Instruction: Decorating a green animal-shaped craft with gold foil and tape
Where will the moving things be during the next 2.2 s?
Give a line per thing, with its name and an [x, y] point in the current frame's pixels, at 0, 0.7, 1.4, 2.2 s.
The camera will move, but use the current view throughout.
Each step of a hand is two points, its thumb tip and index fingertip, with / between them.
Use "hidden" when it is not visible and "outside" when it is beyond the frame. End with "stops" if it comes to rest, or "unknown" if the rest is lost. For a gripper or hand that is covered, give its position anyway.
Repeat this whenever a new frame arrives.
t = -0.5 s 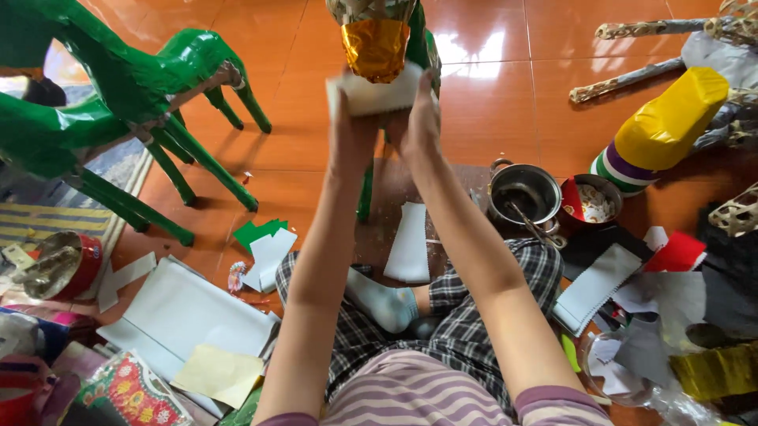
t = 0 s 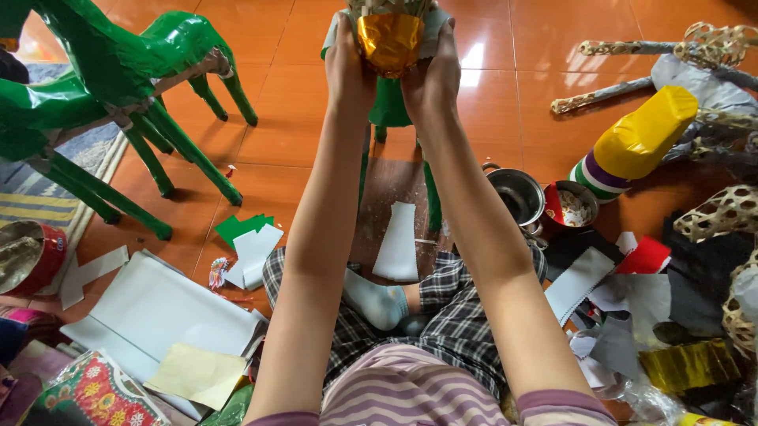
white-backed green paper piece: [388, 38] [397, 19] [399, 11] [382, 1]
left hand: [351, 27]/[362, 30] outside/[357, 27] [409, 7]/[402, 7] [407, 6]/outside
right hand: [449, 23]/[427, 8] [438, 17]/[412, 8] [434, 10]/[427, 40] [419, 0]/outside

